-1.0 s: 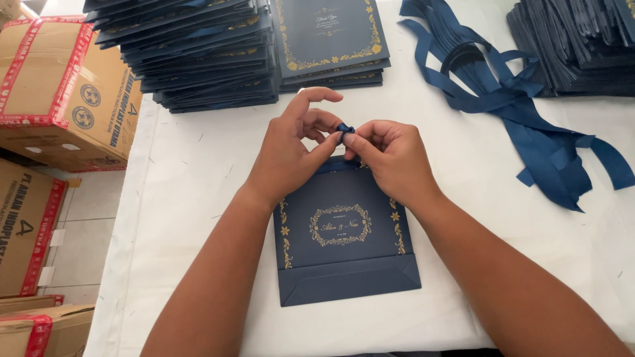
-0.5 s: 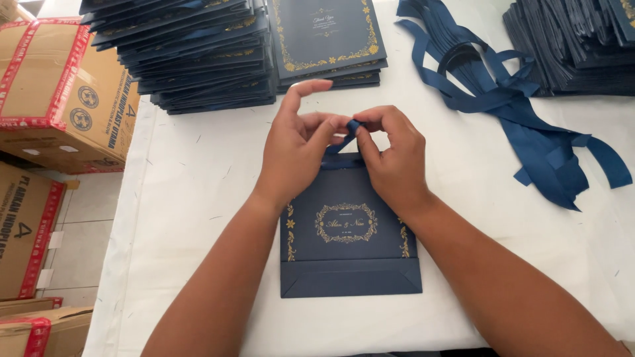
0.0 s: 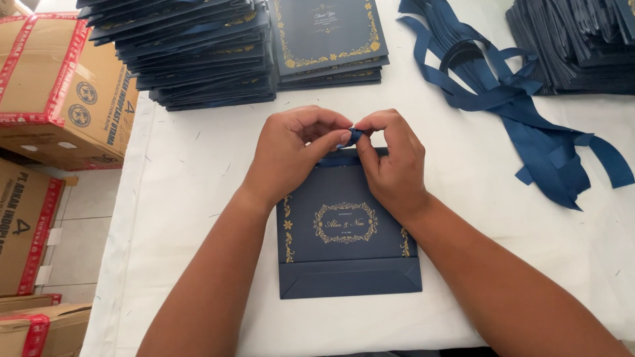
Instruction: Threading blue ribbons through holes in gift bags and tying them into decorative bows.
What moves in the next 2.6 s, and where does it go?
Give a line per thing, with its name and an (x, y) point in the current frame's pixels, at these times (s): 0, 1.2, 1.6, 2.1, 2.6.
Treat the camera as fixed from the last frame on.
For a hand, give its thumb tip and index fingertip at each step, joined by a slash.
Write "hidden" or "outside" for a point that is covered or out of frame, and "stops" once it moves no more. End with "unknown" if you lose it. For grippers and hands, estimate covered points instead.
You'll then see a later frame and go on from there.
navy gift bag with gold floral print: (346, 226) (355, 238) (354, 237) (343, 237) (343, 237)
blue satin ribbon: (352, 137) (344, 130) (352, 122) (361, 138) (349, 139)
left hand: (353, 136)/(350, 124) (339, 121)/(340, 124) (359, 146)/(361, 124) (353, 144)/(359, 143) (361, 153)/(363, 126)
right hand: (360, 129)/(361, 126) (353, 130)/(345, 135) (358, 122)/(358, 119) (354, 142)/(358, 134) (360, 138)/(365, 129)

